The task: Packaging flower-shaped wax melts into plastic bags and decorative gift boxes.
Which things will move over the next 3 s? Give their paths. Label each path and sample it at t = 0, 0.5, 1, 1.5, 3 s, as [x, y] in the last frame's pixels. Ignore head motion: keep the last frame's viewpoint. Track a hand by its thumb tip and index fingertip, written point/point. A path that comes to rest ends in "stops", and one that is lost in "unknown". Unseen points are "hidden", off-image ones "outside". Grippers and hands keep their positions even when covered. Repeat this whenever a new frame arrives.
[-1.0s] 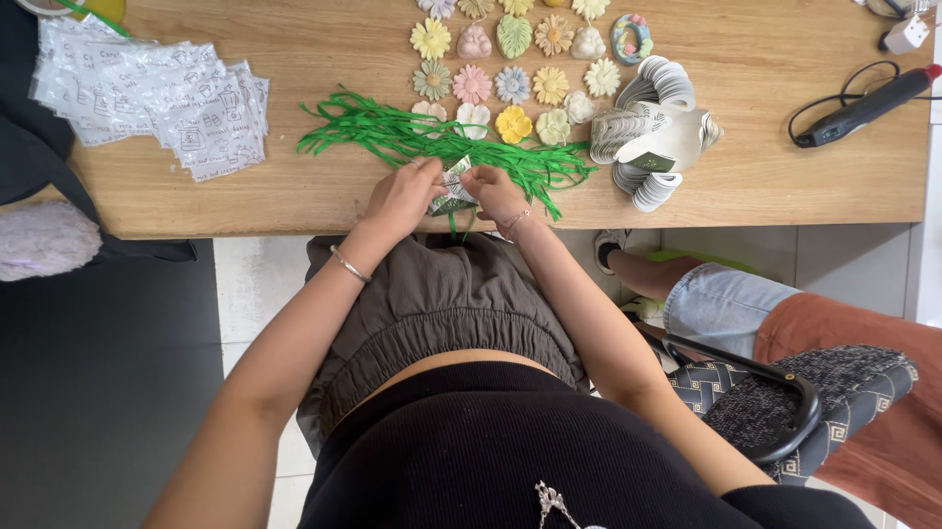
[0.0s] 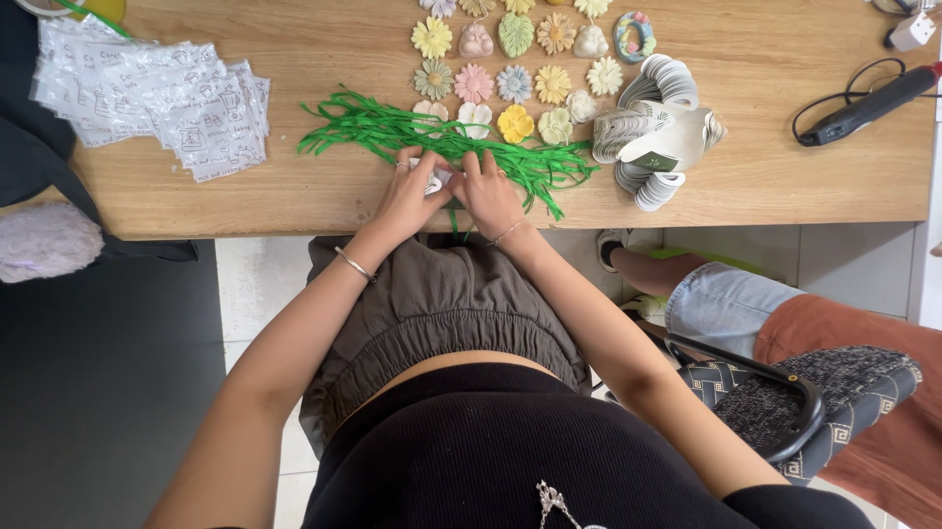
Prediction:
pink wax melt in clear plastic bag: hidden [449, 186] [448, 185] [466, 160] [450, 131]
left hand: [451, 190]/[442, 164] [449, 214]/[427, 148] [439, 217]/[421, 159] [420, 194]/[397, 120] [396, 94]/[397, 98]
right hand: [454, 184]/[467, 165] [515, 172]/[509, 163] [459, 178]/[487, 167] [476, 166]/[491, 159] [507, 144]/[494, 130]

